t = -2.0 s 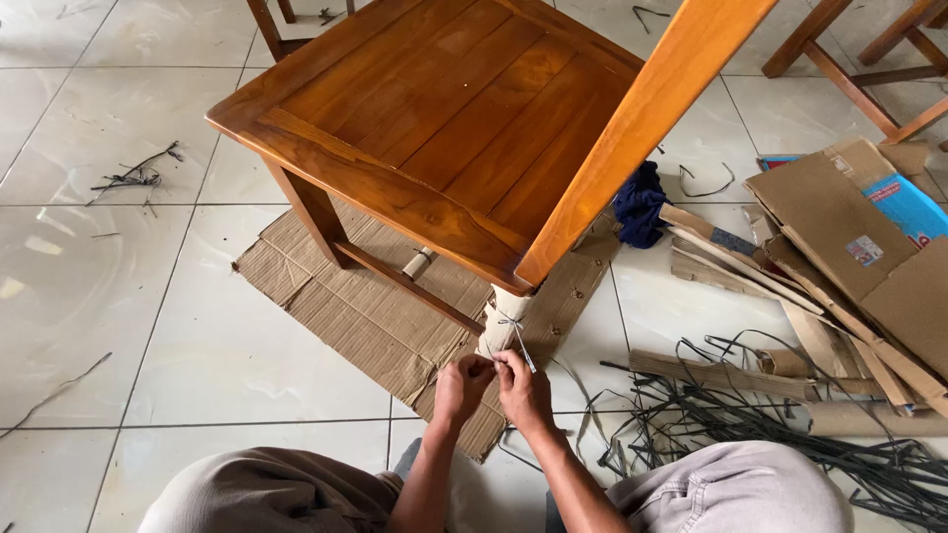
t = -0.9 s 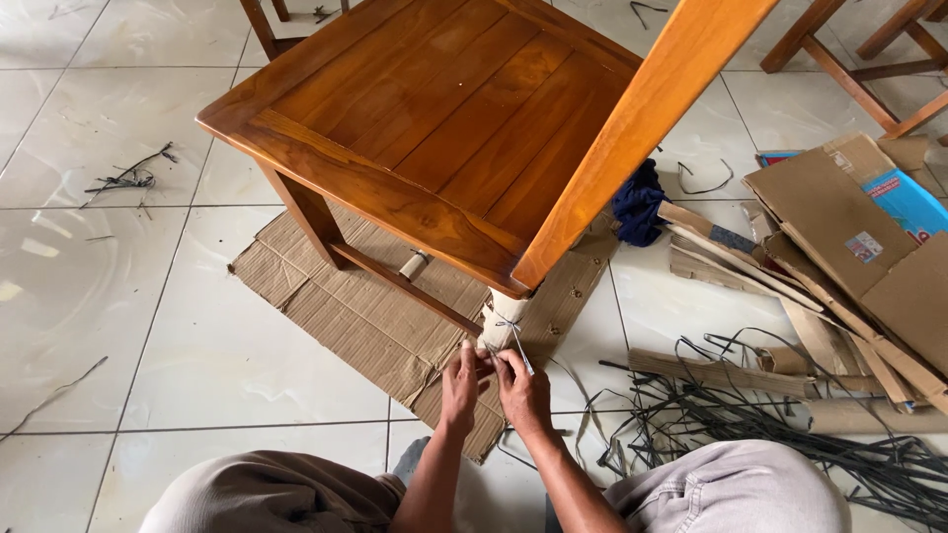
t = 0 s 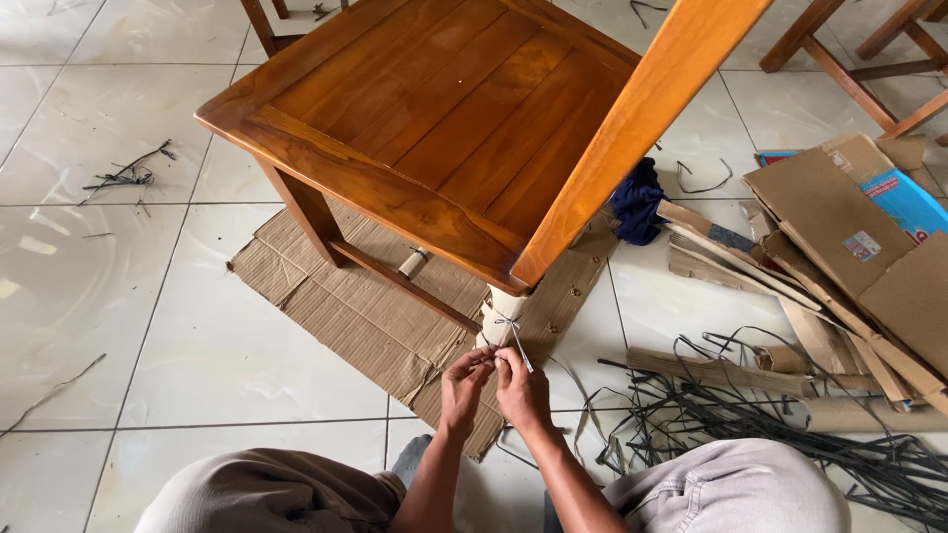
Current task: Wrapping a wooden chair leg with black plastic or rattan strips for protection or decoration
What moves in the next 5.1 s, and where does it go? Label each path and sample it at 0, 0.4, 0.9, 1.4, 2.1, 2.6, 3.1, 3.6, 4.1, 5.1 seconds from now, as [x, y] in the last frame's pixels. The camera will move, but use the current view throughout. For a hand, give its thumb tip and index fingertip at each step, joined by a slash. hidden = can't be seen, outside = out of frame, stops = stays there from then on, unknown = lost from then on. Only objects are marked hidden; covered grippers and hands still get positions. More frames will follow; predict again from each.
left hand: [498, 362]/[496, 349] [493, 363]/[489, 358] [478, 353]/[478, 352] [483, 356]/[484, 359] [507, 367]/[506, 370] [506, 376]/[508, 370] [503, 383]/[501, 368] [495, 367]/[495, 368] [498, 350]/[498, 357] [496, 349]/[496, 359]
right hand: [500, 364]/[495, 359] [499, 362]/[498, 357] [517, 352]/[521, 353] [522, 354]/[528, 355] [513, 363]/[513, 361] [507, 357]/[509, 359] [502, 363]/[497, 362] [503, 365]/[498, 360] stops

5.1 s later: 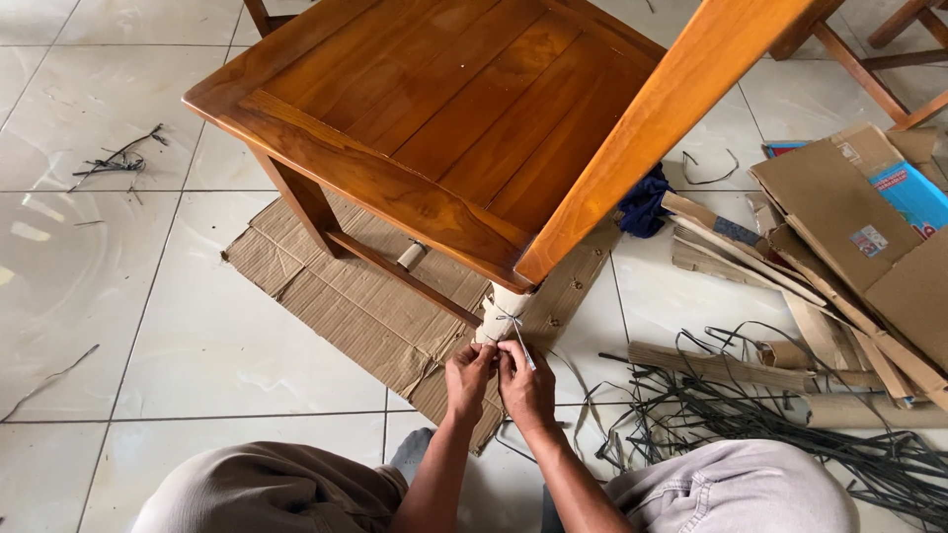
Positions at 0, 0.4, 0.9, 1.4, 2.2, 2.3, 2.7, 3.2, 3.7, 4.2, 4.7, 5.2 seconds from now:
long black plastic strip: [501, 437] [501, 437] [501, 437] [501, 437] [501, 437] [501, 437] [501, 437] [522, 408] [569, 415] [590, 416] stops
left hand: [493, 343]/[494, 353] [494, 343]/[496, 351] [494, 355]/[494, 344] [490, 352]/[493, 347] [476, 342]/[477, 339] [474, 345]/[475, 342] [474, 358]/[473, 357] [496, 414]/[494, 411] [514, 425]/[514, 424] [524, 430]/[523, 426] stops
right hand: [503, 356]/[498, 348] [503, 355]/[496, 346] [500, 353]/[496, 348] [501, 352]/[500, 349] [509, 360]/[512, 363] [512, 361]/[516, 363] [548, 386]/[551, 387] [532, 432]/[526, 421] [584, 434]/[587, 429] [603, 404]/[596, 396] [592, 429]/[588, 417] [592, 432]/[587, 415]

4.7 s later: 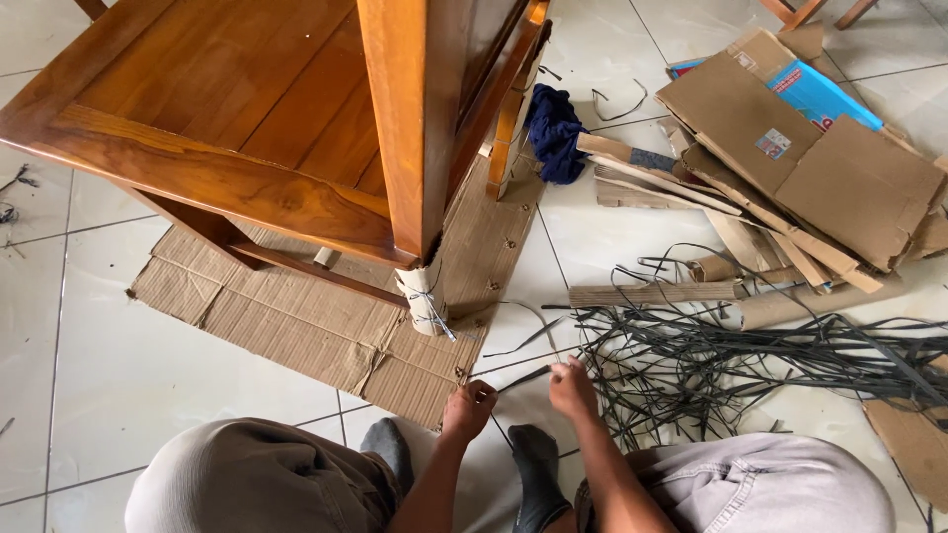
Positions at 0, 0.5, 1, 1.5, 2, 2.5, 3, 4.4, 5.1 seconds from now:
long black plastic strip: [521, 379] [519, 378] [498, 393] [510, 383] [488, 394] [475, 391] [455, 415] [366, 301] [378, 309]
left hand: [493, 398]/[491, 396] [490, 396]/[489, 394] [490, 385]/[486, 394] [489, 390]/[486, 391] [492, 370]/[496, 381] [485, 382]/[490, 389] [483, 409]/[490, 415] [404, 311]/[416, 282] [400, 317]/[406, 312]
right hand: [556, 380]/[551, 369] [555, 382]/[549, 367] [513, 392]/[502, 392] [534, 391]/[538, 368] [483, 393]/[491, 406] [487, 367]/[485, 365] [486, 342]/[484, 351] [440, 298]/[449, 296] [448, 310]/[448, 317]

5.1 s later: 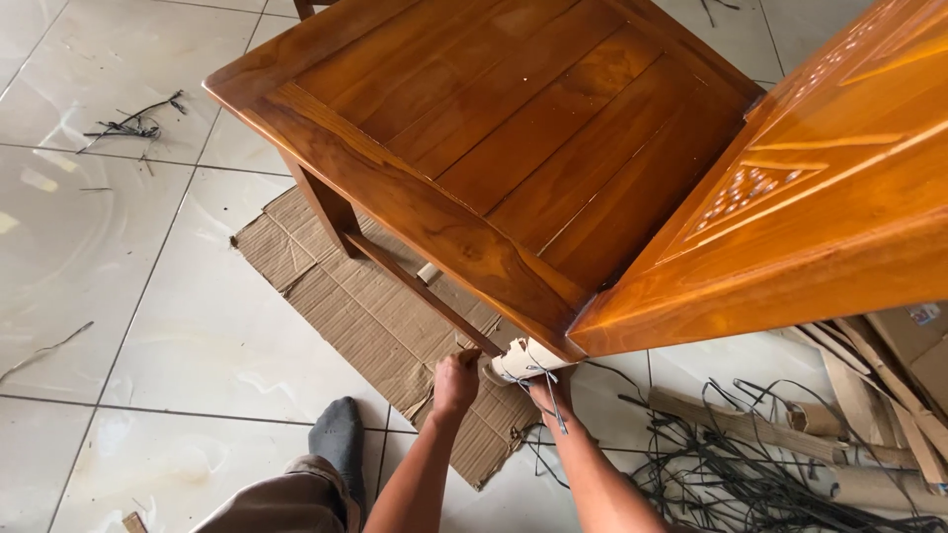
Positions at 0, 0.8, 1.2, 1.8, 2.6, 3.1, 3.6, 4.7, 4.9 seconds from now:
long black plastic strip: [502, 385] [501, 399] [499, 414] [502, 430] [508, 418] [506, 407] stops
left hand: [474, 360]/[481, 355] [494, 393]/[489, 392] [495, 398]/[495, 401] [505, 414]/[500, 420] [504, 424]/[503, 420] [500, 416]/[500, 412] [501, 398]/[494, 410] [503, 414]/[509, 403] [497, 411]/[498, 404]
right hand: [526, 372]/[522, 377] [511, 408]/[508, 401] [504, 428]/[504, 425] [493, 445]/[494, 446] [505, 395]/[503, 389] [508, 416]/[506, 390] [507, 410]/[510, 408] stops

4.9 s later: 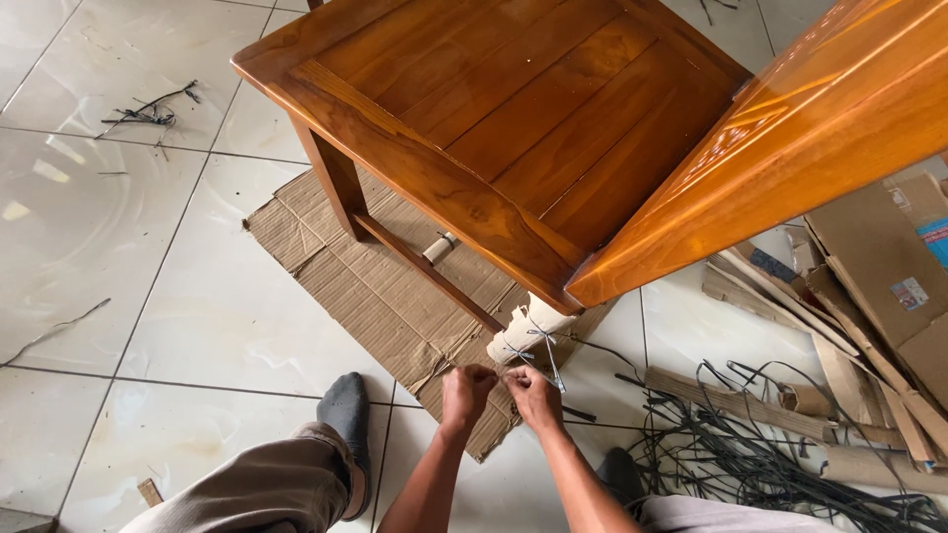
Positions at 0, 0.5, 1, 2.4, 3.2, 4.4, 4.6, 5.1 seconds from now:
left hand: [494, 383]/[495, 376] [477, 371]/[478, 371] [475, 374]/[476, 374] [486, 368]/[490, 367] stops
right hand: [506, 380]/[505, 380] [522, 371]/[527, 372] [519, 378]/[514, 374] [490, 369]/[494, 368] [491, 375]/[492, 375] stops

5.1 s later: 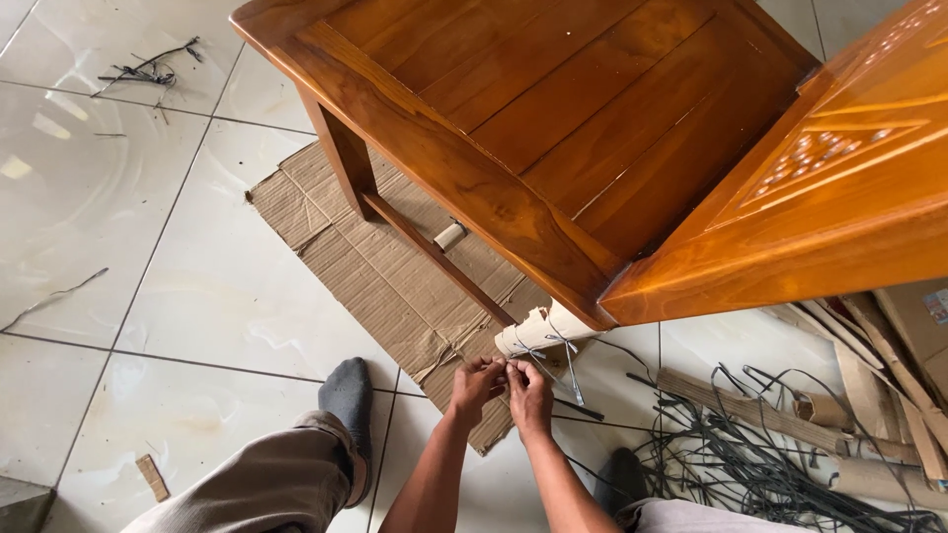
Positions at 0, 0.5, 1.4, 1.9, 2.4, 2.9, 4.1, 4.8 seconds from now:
varnished wooden chair: [560, 116] [560, 116] [560, 116] [560, 116] [560, 116] [560, 116] [583, 97] [563, 111]
long black plastic strip: [507, 361] [505, 354] [505, 355] [507, 362] [507, 360] [525, 343] stops
left hand: [501, 361]/[501, 364] [498, 351]/[499, 364] [490, 341]/[495, 348] [503, 358]/[508, 369] [507, 360]/[508, 367] [502, 363]/[499, 362] [443, 92]/[444, 63] outside
right hand: [508, 369]/[508, 368] [514, 368]/[516, 364] [513, 381]/[517, 384] [514, 388]/[516, 390] [510, 395]/[510, 392] [528, 386]/[530, 382] [668, 210]/[791, 203] [669, 236]/[777, 212]

